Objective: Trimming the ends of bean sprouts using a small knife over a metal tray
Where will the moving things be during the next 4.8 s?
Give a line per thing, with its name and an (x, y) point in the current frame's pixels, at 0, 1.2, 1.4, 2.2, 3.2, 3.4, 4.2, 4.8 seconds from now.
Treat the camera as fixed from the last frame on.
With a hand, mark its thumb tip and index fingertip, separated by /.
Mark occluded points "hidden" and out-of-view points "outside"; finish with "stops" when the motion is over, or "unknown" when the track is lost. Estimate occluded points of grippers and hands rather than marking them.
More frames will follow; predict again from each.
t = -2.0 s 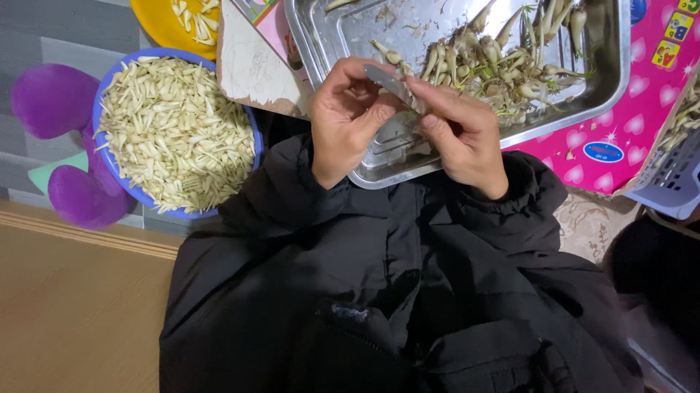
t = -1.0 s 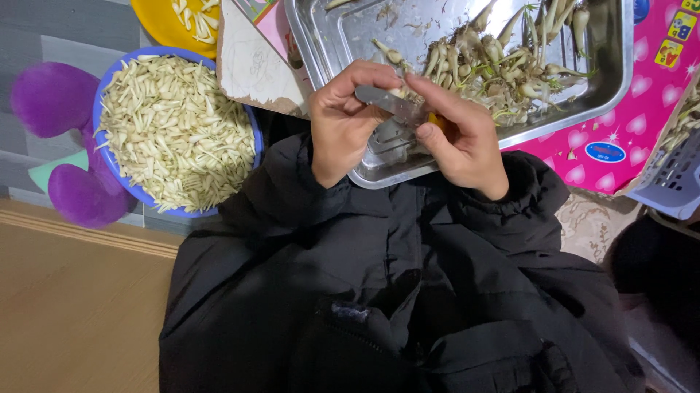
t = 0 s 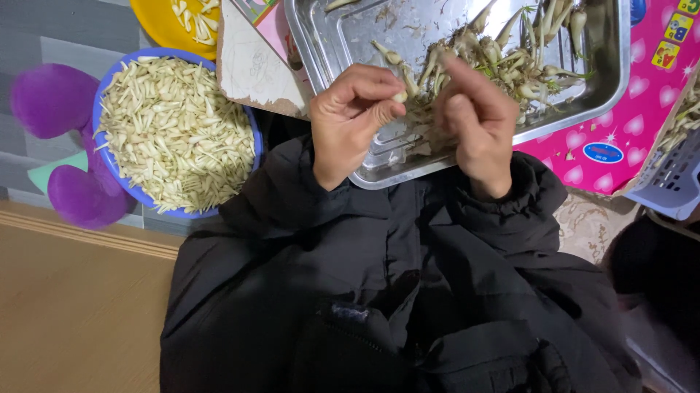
small knife with yellow handle: (440, 93) (404, 114) (405, 113) (500, 84) (517, 87) (524, 82) (486, 92) (515, 98)
small pale sprout bulb: (398, 96) (381, 94) (389, 95) (406, 131) hidden hidden hidden hidden
pale sprout bulb with green shoot: hidden hidden hidden hidden hidden hidden (434, 95) (451, 80)
left hand: (403, 110)/(397, 95) (390, 106)/(363, 77) (400, 109)/(370, 74) (419, 138)/(418, 121) (343, 16)/(350, 0) (416, 76)/(426, 50) (437, 107)/(435, 81) (441, 86)/(463, 64)
right hand: (450, 98)/(439, 64) (415, 129)/(408, 85) (415, 128)/(408, 95) (453, 91)/(449, 84) (474, 86)/(464, 92) (477, 86)/(463, 86) (451, 105)/(451, 88) (459, 99)/(463, 103)

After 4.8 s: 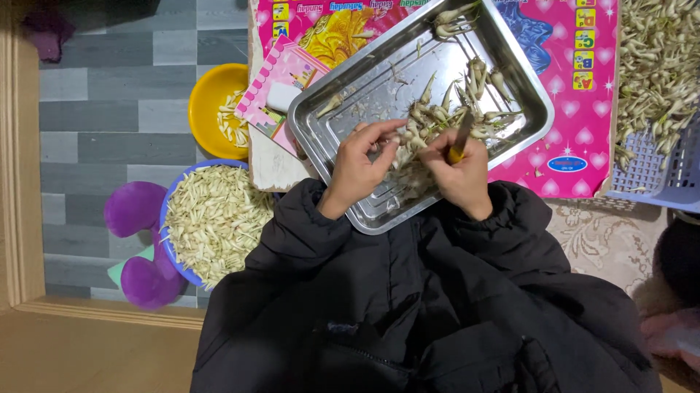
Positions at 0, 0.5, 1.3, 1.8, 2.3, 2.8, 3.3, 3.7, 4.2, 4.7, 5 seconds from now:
small knife with yellow handle: (460, 140) (455, 135) (392, 154) (393, 154) (395, 150) (409, 123) (390, 160) (390, 156) (399, 153) (390, 157) (390, 157)
pale sprout bulb with green shoot: (407, 138) (405, 147) (384, 145) (389, 145) (387, 151) (385, 152) (381, 146) (384, 145) (372, 134) (381, 142) (380, 143)
left hand: (398, 142)/(407, 125) (401, 154)/(400, 134) (390, 156)/(381, 138) (394, 156)/(385, 143) (400, 156)/(393, 150) (392, 157)/(386, 146) (380, 149)/(372, 136) (387, 156)/(378, 138) (384, 151)/(370, 133) (387, 156)/(369, 138) (384, 155)/(368, 139)
right hand: (421, 149)/(424, 151) (455, 150)/(427, 125) (406, 161)/(392, 139) (407, 161)/(394, 144) (408, 157)/(400, 140) (425, 145)/(413, 120) (401, 164)/(387, 138) (410, 163)/(393, 142) (417, 155)/(405, 124) (408, 161)/(387, 137) (411, 162)/(390, 140)

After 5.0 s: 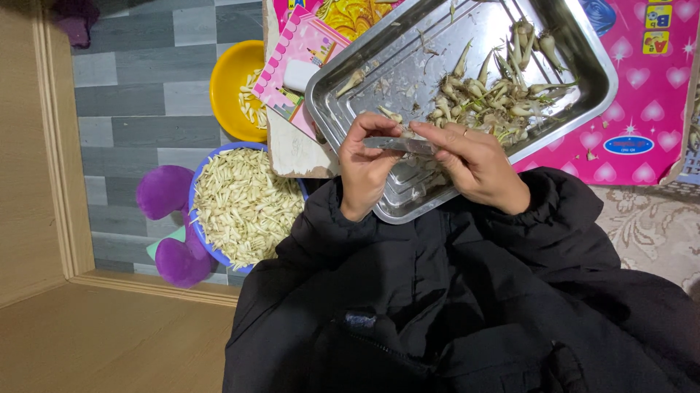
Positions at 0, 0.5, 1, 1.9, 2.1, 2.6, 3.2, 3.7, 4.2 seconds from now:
small knife with yellow handle: (416, 146) (414, 149) (416, 137) (417, 143) (417, 144) (418, 142) (430, 136) (421, 142) (416, 150)
left hand: (409, 145)/(390, 126) (412, 142)/(391, 125) (413, 146)/(393, 127) (411, 146)/(403, 129) (410, 146)/(402, 129) (419, 146)/(407, 131) (415, 138)/(404, 116) (409, 142)/(398, 114) (408, 135)/(406, 121)
right hand: (439, 152)/(415, 127) (434, 154)/(416, 121) (441, 149)/(419, 124) (432, 151)/(414, 124) (436, 151)/(416, 129) (436, 149)/(415, 129) (448, 144)/(435, 105) (439, 149)/(419, 126) (436, 156)/(422, 123)

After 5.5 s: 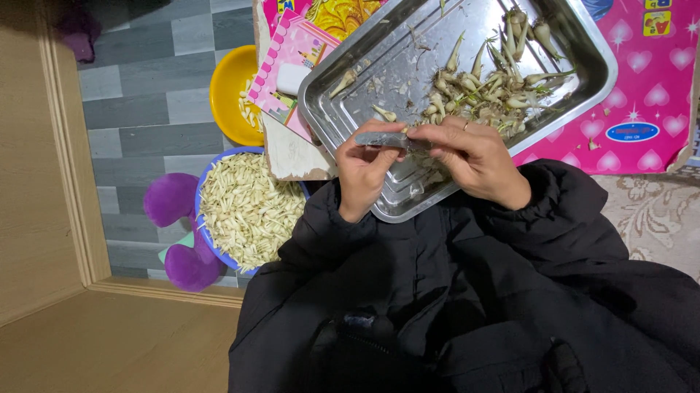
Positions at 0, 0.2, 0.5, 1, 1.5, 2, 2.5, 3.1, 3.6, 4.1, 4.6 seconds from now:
small knife with yellow handle: (407, 141) (408, 138) (428, 124) (412, 139) (410, 143) (412, 143) (425, 106) (412, 147) stops
pale sprout bulb with green shoot: (405, 132) (403, 140) (400, 130) (402, 132) (401, 135) (399, 143) (399, 133) (395, 136) (401, 140) (406, 147) (408, 147)
left hand: (401, 143)/(401, 126) (405, 144)/(406, 128) (390, 135)/(390, 117) (389, 133)/(400, 125) (390, 134)/(398, 129) (398, 136)/(408, 130) (401, 135)/(409, 120) (398, 144)/(385, 134) (406, 149)/(393, 138) (417, 152)/(404, 142) (419, 149)/(405, 141)
right hand: (429, 147)/(409, 131) (429, 144)/(411, 124) (451, 135)/(437, 97) (427, 145)/(406, 118) (430, 149)/(409, 130) (430, 146)/(414, 127) (450, 126)/(436, 105) (432, 154)/(412, 124) (433, 154)/(410, 132) (430, 156)/(409, 136) (429, 154)/(414, 137)

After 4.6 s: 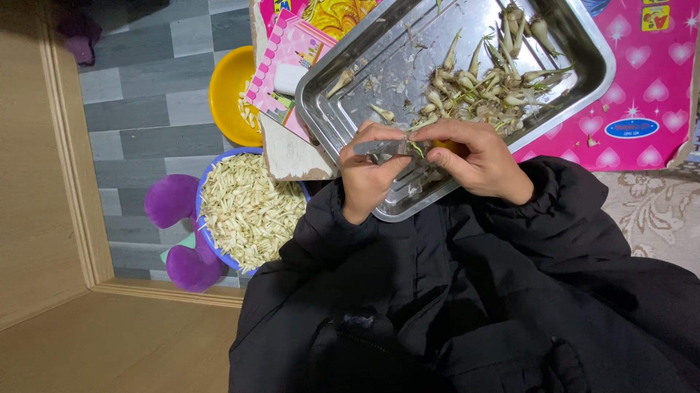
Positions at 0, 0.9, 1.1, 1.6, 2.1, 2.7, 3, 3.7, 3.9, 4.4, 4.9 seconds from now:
small knife with yellow handle: (405, 147) (427, 105) (420, 111) (406, 152) (400, 149) (402, 150) (402, 147) (414, 150) (408, 151) (416, 147) (414, 150)
pale sprout bulb with green shoot: (405, 146) (408, 146) (398, 135) (377, 126) (380, 132) (388, 137) (395, 138) (401, 141) stops
left hand: (415, 148)/(402, 140) (415, 148)/(414, 139) (396, 136)/(403, 128) (372, 134)/(379, 129) (374, 134)/(380, 128) (387, 138)/(390, 134) (395, 141)/(397, 135) (400, 144)/(398, 137) (399, 146)/(393, 142) (403, 145)/(396, 137) (405, 148)/(396, 133)
right hand: (425, 153)/(410, 136) (449, 122)/(448, 85) (443, 129)/(430, 108) (436, 172)/(414, 133) (426, 171)/(409, 138) (422, 173)/(411, 133) (422, 171)/(412, 129) (432, 164)/(410, 134) (428, 167)/(407, 137) (439, 160)/(413, 137) (434, 164)/(411, 140)

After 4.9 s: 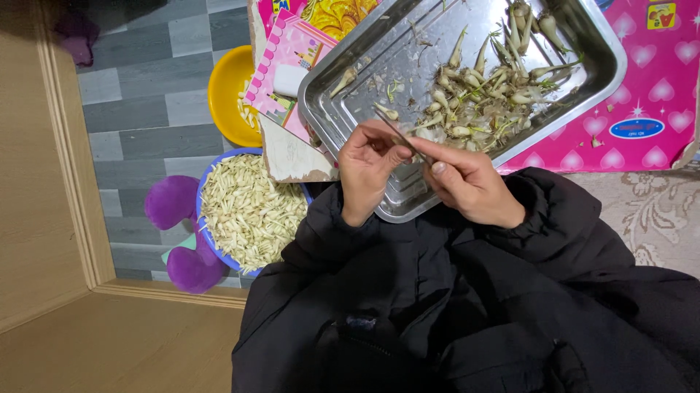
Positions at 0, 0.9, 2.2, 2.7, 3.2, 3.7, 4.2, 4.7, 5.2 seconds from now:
small knife with yellow handle: (416, 150) (437, 130) (407, 153) (414, 150) (434, 144) (415, 151) (456, 136) (554, 46) hidden
pale sprout bulb with green shoot: (405, 144) (391, 129) (396, 138) (396, 140) (395, 137) (396, 134) (364, 140) hidden hidden
left hand: (407, 148)/(397, 132) (384, 133)/(393, 125) (388, 143)/(382, 133) (394, 147)/(387, 141) (388, 144)/(386, 138) (391, 148)/(384, 147) (348, 152)/(352, 141) (219, 107)/(209, 95) (331, 89)/(319, 64)
right hand: (436, 164)/(413, 140) (455, 149)/(437, 117) (424, 173)/(410, 136) (430, 165)/(408, 135) (443, 155)/(425, 120) (430, 170)/(409, 136) (461, 148)/(449, 112) (547, 65)/(554, 75) unknown

